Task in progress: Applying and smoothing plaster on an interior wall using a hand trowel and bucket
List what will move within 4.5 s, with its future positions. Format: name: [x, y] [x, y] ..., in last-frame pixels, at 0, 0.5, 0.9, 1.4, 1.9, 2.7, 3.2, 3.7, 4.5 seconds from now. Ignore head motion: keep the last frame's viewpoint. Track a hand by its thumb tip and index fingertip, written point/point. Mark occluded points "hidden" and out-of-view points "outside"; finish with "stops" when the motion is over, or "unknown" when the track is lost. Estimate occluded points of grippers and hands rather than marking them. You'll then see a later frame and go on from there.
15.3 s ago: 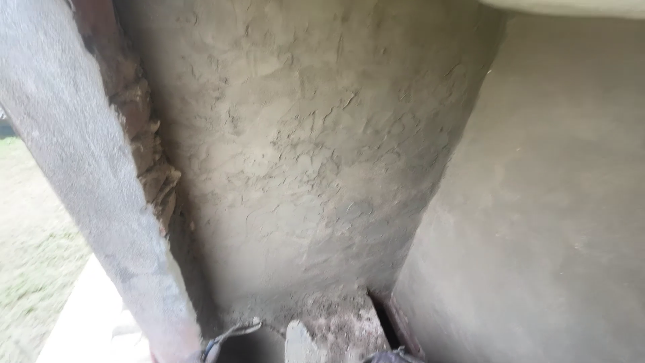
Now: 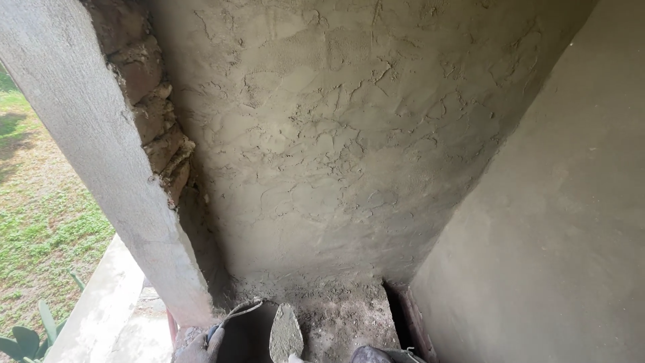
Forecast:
pointed hand trowel: hidden hidden hidden [312, 315] [292, 323] [261, 334] [406, 242] [384, 231] [363, 219]
left hand: [221, 330]/[215, 331] [221, 328]/[216, 328] [222, 330]/[220, 322] [223, 305]/[218, 318] [240, 313]/[228, 326] [217, 301]/[211, 325] [234, 304]/[225, 324] [241, 308]/[236, 319] [237, 304]/[226, 324]

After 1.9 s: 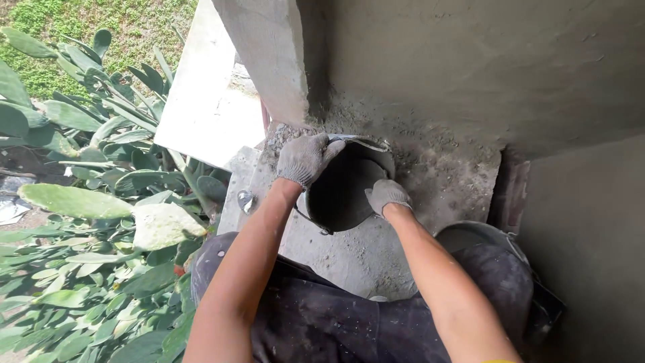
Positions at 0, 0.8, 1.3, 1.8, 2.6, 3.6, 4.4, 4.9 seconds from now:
pointed hand trowel: [398, 175] [356, 169] outside outside [629, 73] hidden outside outside
left hand: [342, 144]/[324, 150] [318, 121]/[305, 142] [338, 134]/[322, 149] [346, 140]/[334, 146] [340, 132]/[322, 148] [338, 131]/[325, 147] [341, 132]/[329, 144] [342, 129]/[332, 133]
right hand: [368, 189]/[378, 193] [372, 190]/[363, 208] outside unknown

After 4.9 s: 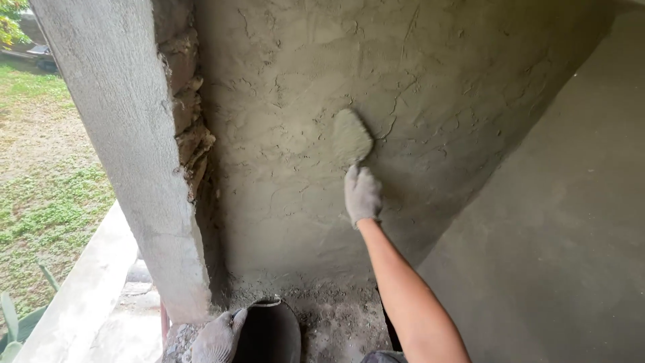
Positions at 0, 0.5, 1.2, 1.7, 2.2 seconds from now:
pointed hand trowel: [353, 141] [410, 146] [423, 125] [356, 173] [314, 299]
left hand: [245, 308]/[238, 316] [238, 305]/[230, 319] [230, 305]/[222, 326] [234, 305]/[225, 325] [216, 313]/[212, 320]
right hand: [353, 167]/[352, 184] [404, 172]/[400, 183] [428, 148]/[434, 164] [358, 192]/[353, 209] [309, 331]/[296, 349]

